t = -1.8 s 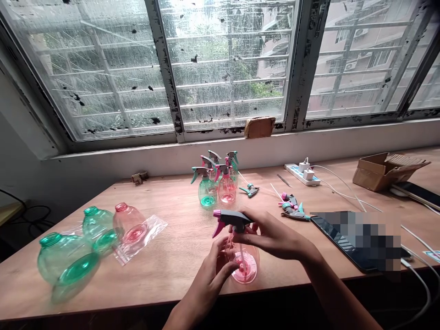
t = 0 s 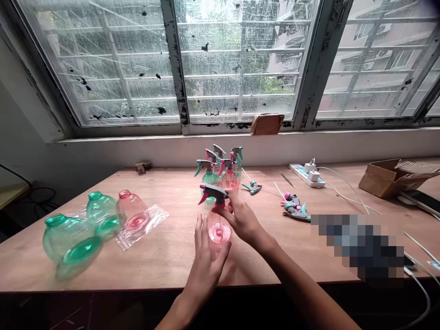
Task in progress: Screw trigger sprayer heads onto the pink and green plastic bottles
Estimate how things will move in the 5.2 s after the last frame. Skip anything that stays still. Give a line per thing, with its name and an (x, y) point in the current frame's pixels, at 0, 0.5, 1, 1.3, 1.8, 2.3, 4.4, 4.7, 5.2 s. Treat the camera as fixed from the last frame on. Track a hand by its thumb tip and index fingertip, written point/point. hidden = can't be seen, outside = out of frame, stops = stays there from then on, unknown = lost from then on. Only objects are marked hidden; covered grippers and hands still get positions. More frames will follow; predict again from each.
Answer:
pink spray bottle with trigger head: (219, 223) (210, 196) (210, 189) (209, 189) (209, 188) (210, 187) (214, 185) stops
pink plastic bottle: (133, 212) (133, 212) (133, 212) (133, 212) (133, 212) (145, 208) (219, 223) (221, 223) (225, 225)
pink and grey trigger sprayer: (291, 199) (291, 199) (291, 199) (291, 199) (291, 199) (291, 199) hidden (290, 205) (276, 178)
left hand: (225, 240)/(208, 215) (230, 248)/(228, 228) (231, 250)/(229, 227) (231, 249)/(230, 227) (151, 195)/(120, 185) (157, 202)/(139, 195) (220, 242)/(210, 217) (220, 243)/(210, 217) (230, 239)/(217, 213)
right hand: (217, 208)/(219, 197) (207, 183)/(212, 175) (206, 176)/(212, 169) (205, 175)/(214, 165) (206, 175)/(214, 165) (205, 178)/(213, 164) unknown

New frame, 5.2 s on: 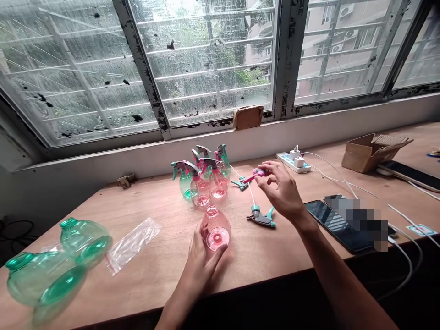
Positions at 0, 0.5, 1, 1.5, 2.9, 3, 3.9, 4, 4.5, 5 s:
pink plastic bottle: (215, 230) (228, 240) (230, 243) (230, 245) (232, 247) stops
pink and grey trigger sprayer: (258, 173) (269, 174) (285, 176) (229, 215) (222, 210) (224, 209) (230, 220) (230, 222) (225, 218) (233, 214)
left hand: (221, 244)/(206, 219) (233, 261)/(220, 225) (234, 264)/(223, 226) (236, 267)/(224, 224) (237, 269)/(226, 229) stops

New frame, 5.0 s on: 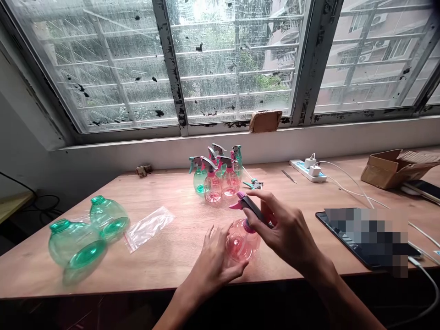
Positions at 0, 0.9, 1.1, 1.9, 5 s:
pink plastic bottle: (243, 241) (230, 229) (228, 232) (222, 231) (233, 193)
pink and grey trigger sprayer: (250, 207) (260, 198) (255, 217) (251, 208) (235, 168)
green plastic bottle: (76, 246) (76, 246) (76, 246) (76, 246) (141, 233)
teal and grey trigger sprayer: (274, 217) (274, 217) hidden hidden (275, 200)
left hand: (244, 263)/(237, 223) (219, 232)/(215, 219) (210, 227)/(218, 224) (213, 232)/(209, 223) (154, 234)/(132, 215)
right hand: (248, 211)/(245, 196) (254, 196)/(256, 198) (245, 201)/(239, 201) (245, 196)/(248, 212) (279, 199)/(269, 200)

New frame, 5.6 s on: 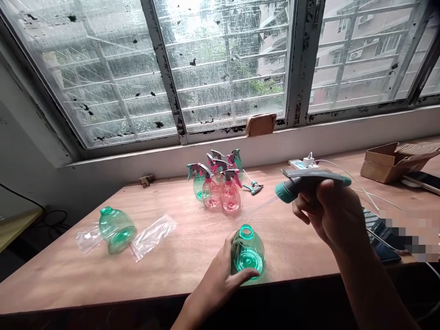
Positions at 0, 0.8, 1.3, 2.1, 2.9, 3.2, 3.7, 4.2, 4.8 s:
green plastic bottle: (247, 254) (248, 256) (247, 256) (251, 248) (246, 244) (248, 240) (245, 246) (242, 251) (250, 252)
teal and grey trigger sprayer: (308, 182) (251, 212) (247, 216) (257, 214) (251, 212) (254, 211) (252, 214) (248, 217) (257, 216)
left hand: (258, 272)/(244, 235) (256, 271)/(246, 235) (253, 267)/(243, 231) (249, 268)/(240, 233) (244, 258)/(228, 225) (242, 255)/(232, 232) (247, 267)/(233, 227) (234, 249)/(231, 224) (248, 274)/(233, 228)
right hand: (323, 181)/(305, 198) (248, 218)/(245, 216) (245, 228)/(239, 193) (249, 224)/(256, 214) (243, 226)/(237, 220) (244, 227)/(239, 215) (242, 235)/(235, 224) (237, 238)/(228, 225) (249, 242)/(235, 222)

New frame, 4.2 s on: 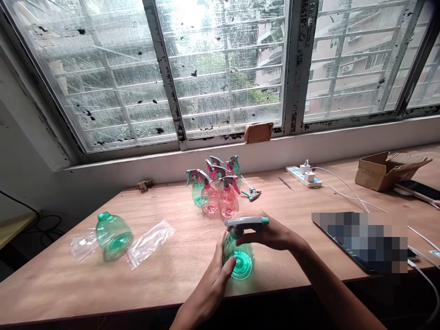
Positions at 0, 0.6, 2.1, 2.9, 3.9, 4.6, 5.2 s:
green plastic bottle: (239, 258) (247, 259) (246, 263) stops
teal and grey trigger sprayer: (245, 224) (255, 223) (249, 227) (244, 224) (250, 224) (252, 232) (244, 224)
left hand: (232, 256)/(229, 230) (246, 283)/(232, 235) (252, 294)/(244, 238) (252, 297)/(244, 238) stops
right hand: (235, 245)/(226, 232) (247, 249)/(233, 229) (258, 234)/(245, 219) (265, 213)/(251, 207) (261, 221)/(252, 198) (269, 235)/(261, 215) (240, 230)/(241, 213)

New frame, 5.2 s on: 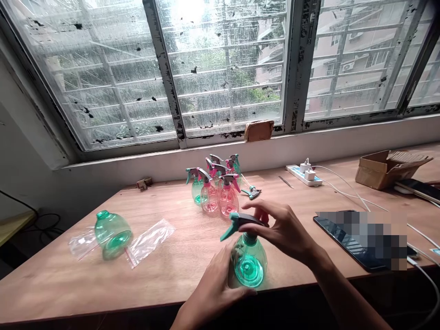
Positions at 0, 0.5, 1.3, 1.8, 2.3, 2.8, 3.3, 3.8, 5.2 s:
left hand: (253, 296)/(244, 239) (254, 296)/(245, 239) (255, 296)/(244, 240) (252, 286)/(240, 237) (251, 288)/(239, 234) (251, 288)/(240, 237) (251, 286)/(239, 236) (250, 286)/(239, 237) (251, 291)/(242, 237)
right hand: (240, 228)/(241, 211) (264, 222)/(253, 219) (258, 210)/(249, 198) (263, 232)/(265, 233) (259, 217)/(251, 208) (250, 216)/(239, 211) (251, 225)/(260, 235) (247, 238)/(245, 242) (253, 236)/(254, 241)

